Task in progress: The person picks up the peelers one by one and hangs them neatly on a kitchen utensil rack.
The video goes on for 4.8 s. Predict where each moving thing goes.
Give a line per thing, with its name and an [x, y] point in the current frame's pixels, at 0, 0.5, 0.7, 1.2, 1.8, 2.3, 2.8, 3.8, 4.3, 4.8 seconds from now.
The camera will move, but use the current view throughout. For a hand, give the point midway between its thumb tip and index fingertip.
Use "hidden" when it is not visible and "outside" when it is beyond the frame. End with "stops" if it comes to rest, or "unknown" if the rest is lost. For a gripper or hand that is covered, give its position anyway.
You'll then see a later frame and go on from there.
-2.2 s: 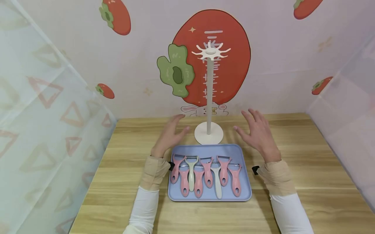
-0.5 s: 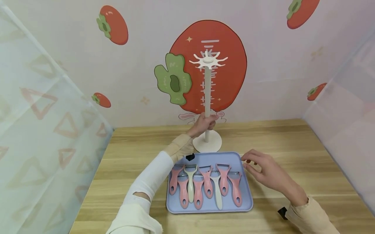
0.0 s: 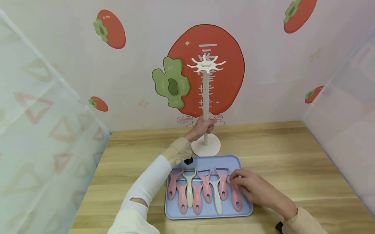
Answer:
pink peeler: [236, 194] [236, 195] [236, 196] [235, 195] [236, 171] [244, 139] [246, 124] [242, 97] [238, 91] [233, 86]
right hand: [232, 187] [232, 196] [232, 196] [232, 193] [237, 174] [242, 142] [245, 124] [240, 97] [237, 91] [232, 86]

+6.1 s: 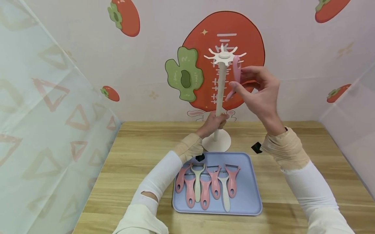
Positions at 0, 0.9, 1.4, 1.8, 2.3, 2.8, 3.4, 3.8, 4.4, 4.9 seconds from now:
right hand: [236, 76] [229, 77] [231, 80] [236, 98] [228, 139] [227, 165] [228, 177] [230, 180] [230, 180] [235, 176]

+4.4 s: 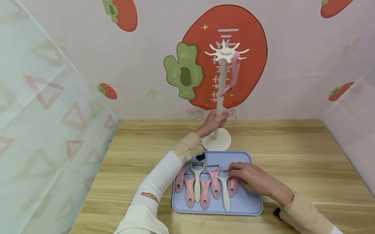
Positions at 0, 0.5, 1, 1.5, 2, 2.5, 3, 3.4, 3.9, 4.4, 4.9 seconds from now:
pink peeler: [234, 183] [237, 178] [242, 169] [249, 157] [252, 139] [256, 121] [259, 105] [260, 96] [262, 86] [259, 73] [256, 67]
right hand: [231, 180] [235, 176] [242, 171] [247, 161] [252, 141] [254, 120] [257, 104] [261, 96] [262, 86] [259, 73] [257, 66]

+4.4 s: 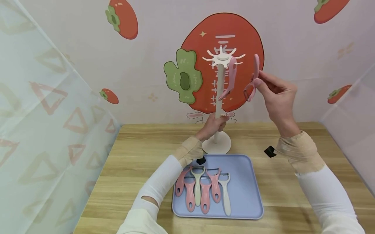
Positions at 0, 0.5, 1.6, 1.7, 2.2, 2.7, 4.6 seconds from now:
pink peeler: [255, 77] [252, 71] [240, 73] [240, 73] [239, 72] [238, 74] [238, 76]
right hand: [256, 77] [253, 70] [241, 71] [241, 71] stops

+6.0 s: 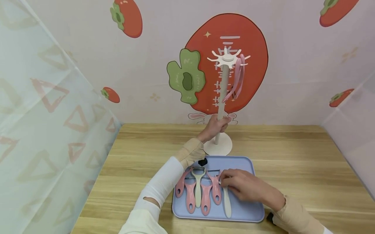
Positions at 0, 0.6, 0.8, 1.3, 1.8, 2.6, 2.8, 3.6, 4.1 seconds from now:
white peeler: [226, 196] [228, 196] [228, 196] [229, 194] [232, 191] [236, 190] [236, 190] [236, 190] [239, 189]
right hand: [222, 188] [224, 190] [223, 190] [226, 190] [231, 187] [233, 186] [232, 186] [232, 184] [232, 181]

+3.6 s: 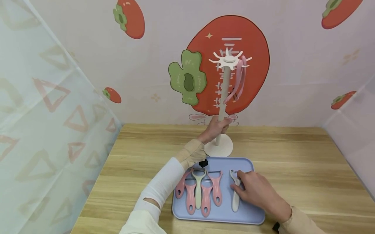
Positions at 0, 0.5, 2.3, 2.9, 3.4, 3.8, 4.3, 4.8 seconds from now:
white peeler: [237, 191] [240, 191] [261, 121] [262, 103] [260, 86] [256, 69] [250, 65] [247, 63]
right hand: [233, 186] [233, 183] [258, 122] [260, 102] [259, 84] [254, 67] [249, 63] [243, 64]

